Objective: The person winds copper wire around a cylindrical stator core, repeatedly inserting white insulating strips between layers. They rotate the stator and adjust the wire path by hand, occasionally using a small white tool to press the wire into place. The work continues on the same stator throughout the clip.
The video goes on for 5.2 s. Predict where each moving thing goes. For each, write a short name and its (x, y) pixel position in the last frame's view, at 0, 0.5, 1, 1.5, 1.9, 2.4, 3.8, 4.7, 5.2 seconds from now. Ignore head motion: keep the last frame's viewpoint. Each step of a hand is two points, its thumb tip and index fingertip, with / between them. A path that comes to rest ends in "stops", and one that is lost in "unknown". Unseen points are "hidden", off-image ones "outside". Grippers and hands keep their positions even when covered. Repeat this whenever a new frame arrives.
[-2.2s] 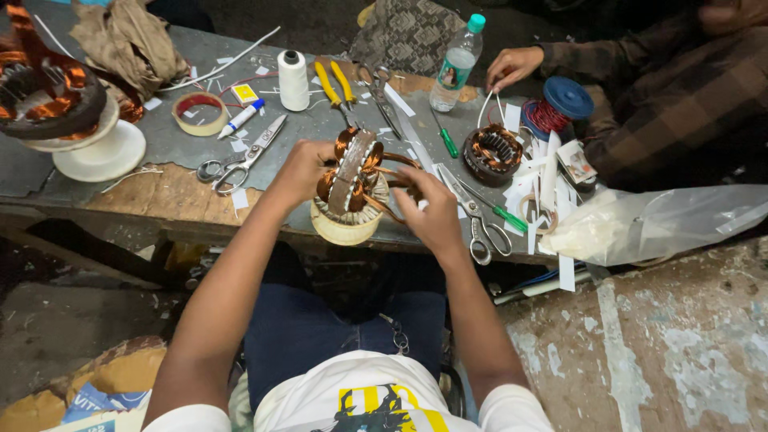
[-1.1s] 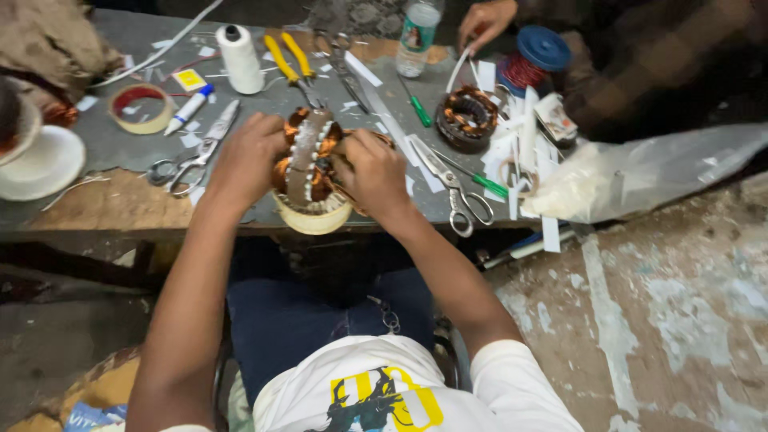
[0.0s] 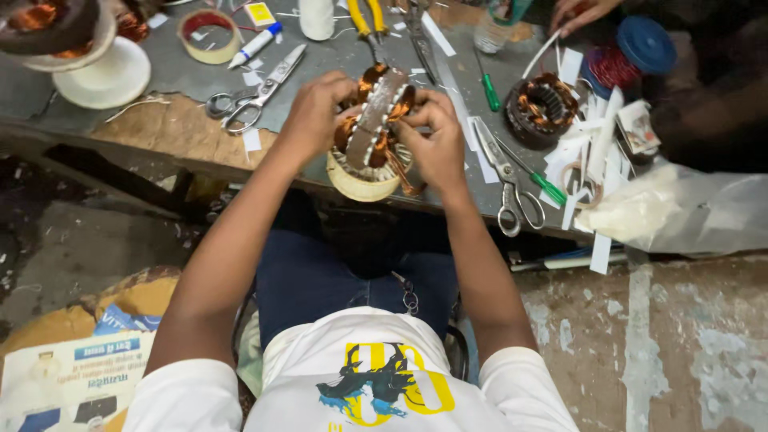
small white insulating paper strip: hidden hidden hidden hidden hidden (449, 168) (395, 226) (395, 212) hidden
left hand: (357, 110)/(354, 94) (361, 112)/(353, 102) (362, 110)/(357, 104) (304, 121)/(302, 99) (319, 190)/(320, 182) (383, 230)/(385, 219) (391, 231)/(393, 213) (360, 205)/(361, 203) (356, 109)/(359, 87)
right hand: (397, 124)/(405, 126) (401, 127)/(408, 128) (399, 123)/(397, 96) (485, 160)/(484, 155) (424, 204)/(441, 174) (422, 204)/(449, 163) (404, 229)/(403, 219) (411, 211)/(410, 207) (396, 118)/(398, 115)

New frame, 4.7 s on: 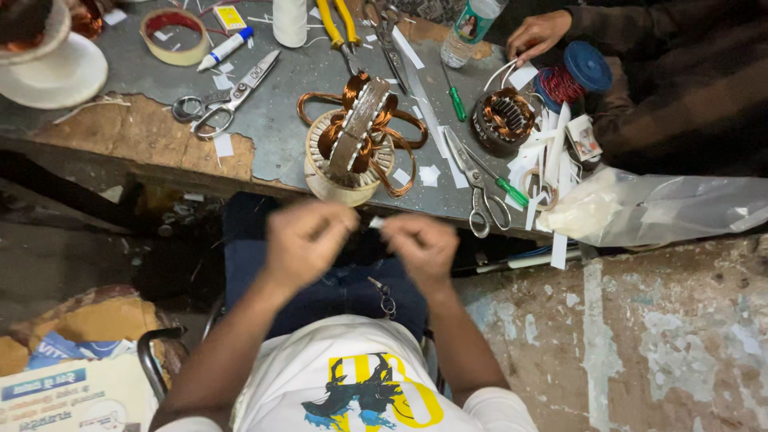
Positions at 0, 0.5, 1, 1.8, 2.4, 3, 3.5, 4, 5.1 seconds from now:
stator core with copper coils: (359, 126) (352, 123) (351, 123) (348, 123) (350, 120) (351, 123) (365, 126) (372, 116) (355, 128)
left hand: (345, 216)/(345, 214) (335, 120)/(338, 99) (332, 114)/(338, 99) (318, 115)/(326, 107) (335, 106)/(335, 68) (331, 104)/(339, 61) (351, 154)/(342, 93) (379, 151)/(352, 104) (355, 210)/(374, 197)
right hand: (392, 221)/(392, 216) (377, 130)/(380, 128) (377, 130)/(378, 126) (377, 125)/(382, 125) (373, 123)/(377, 91) (377, 127)/(380, 103) (393, 160)/(387, 146) (397, 156)/(387, 144) (404, 210)/(396, 206)

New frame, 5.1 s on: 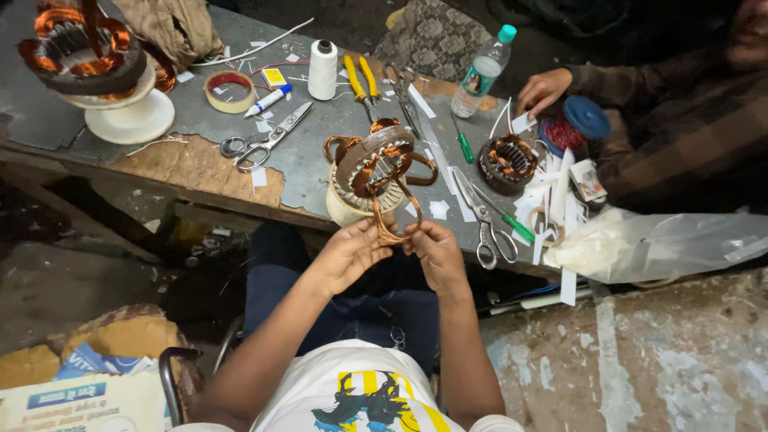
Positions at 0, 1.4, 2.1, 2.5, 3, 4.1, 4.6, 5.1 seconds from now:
stator core with copper coils: (376, 162) (372, 157) (366, 161) (369, 159) (370, 163) (370, 162) (372, 164) (359, 164)
left hand: (373, 230)/(390, 221) (381, 226)/(391, 217) (380, 229)/(384, 222) (383, 236)/(389, 228) (390, 232)/(396, 221) (383, 217)/(385, 202) (370, 161)/(364, 97) (349, 165)/(357, 159)
right hand: (416, 234)/(409, 232) (420, 225)/(424, 218) (427, 220)/(420, 218) (431, 217)/(420, 215) (432, 222)/(413, 216) (388, 206)/(380, 187) (386, 198)/(379, 186) (377, 187)/(379, 180)

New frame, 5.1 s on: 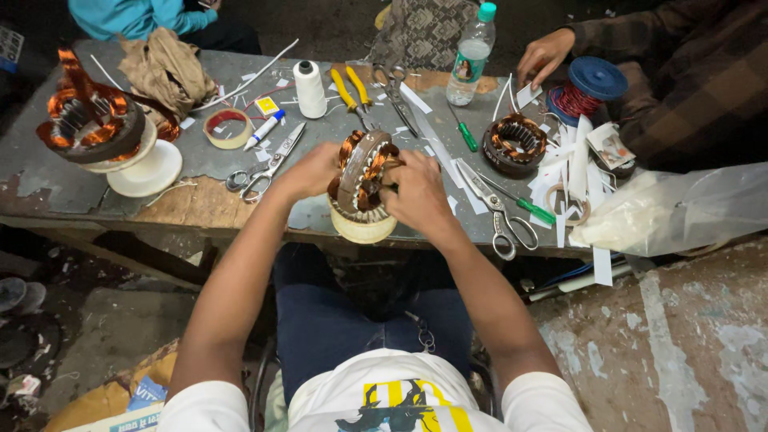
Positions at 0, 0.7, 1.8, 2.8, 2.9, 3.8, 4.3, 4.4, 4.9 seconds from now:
small white insulating paper strip: hidden hidden hidden hidden hidden (410, 228) (416, 219) (413, 219) (394, 200)
right hand: (384, 193)/(386, 185) (382, 192)/(386, 181) (386, 192)/(393, 184) (386, 194)/(387, 186) (392, 191)/(387, 182) (413, 244)/(419, 230) (420, 224)/(419, 208) (414, 228)/(415, 210) (399, 206)/(399, 195)

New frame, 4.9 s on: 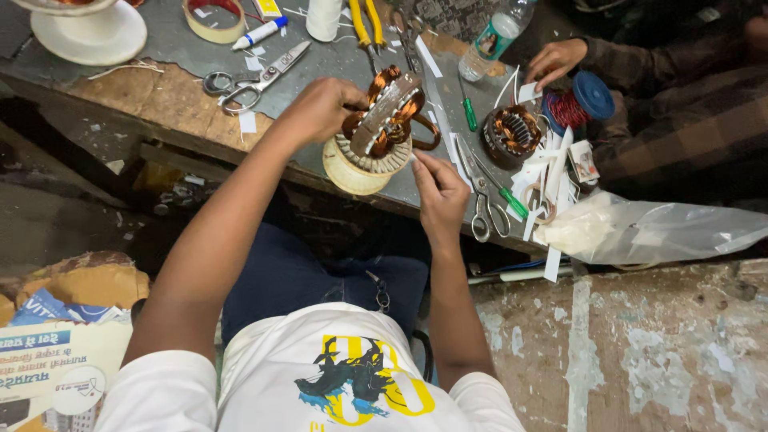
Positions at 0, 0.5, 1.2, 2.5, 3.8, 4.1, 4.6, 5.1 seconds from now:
left hand: (360, 117)/(368, 104) (361, 121)/(369, 105) (359, 120)/(367, 107) (367, 92)/(369, 61) (363, 111)/(374, 97) (362, 112)/(377, 102) (362, 114)/(376, 102) (369, 109)/(370, 99)
right hand: (415, 164)/(417, 154) (401, 143)/(401, 132) (395, 144)/(398, 138) (414, 129)/(414, 107) (406, 130)/(410, 107) (396, 135)/(401, 120) (397, 140)/(394, 131) (395, 131)/(405, 110)

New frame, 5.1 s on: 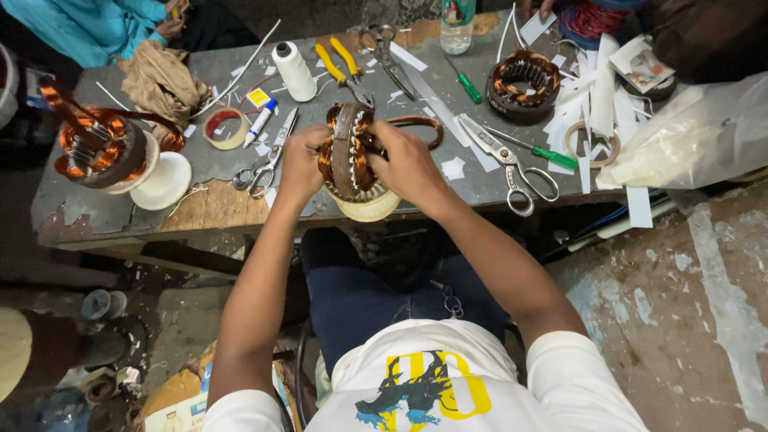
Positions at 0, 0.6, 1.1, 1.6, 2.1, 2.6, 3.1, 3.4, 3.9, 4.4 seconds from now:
left hand: (342, 148)/(340, 139) (334, 156)/(337, 135) (347, 155)/(350, 132) (319, 162)/(328, 132) (326, 161)/(332, 136) (330, 162)/(331, 141) (335, 146)/(337, 144) (343, 145)/(343, 144) (310, 192)/(310, 179) (394, 248)/(392, 234)
right hand: (371, 157)/(371, 133) (374, 151)/(380, 141) (371, 153)/(378, 139) (372, 148)/(377, 139) (373, 149)/(380, 140) (370, 159)/(377, 148) (368, 151)/(373, 118) (370, 152)/(373, 122) (443, 197)/(452, 175) (417, 235)/(421, 227)

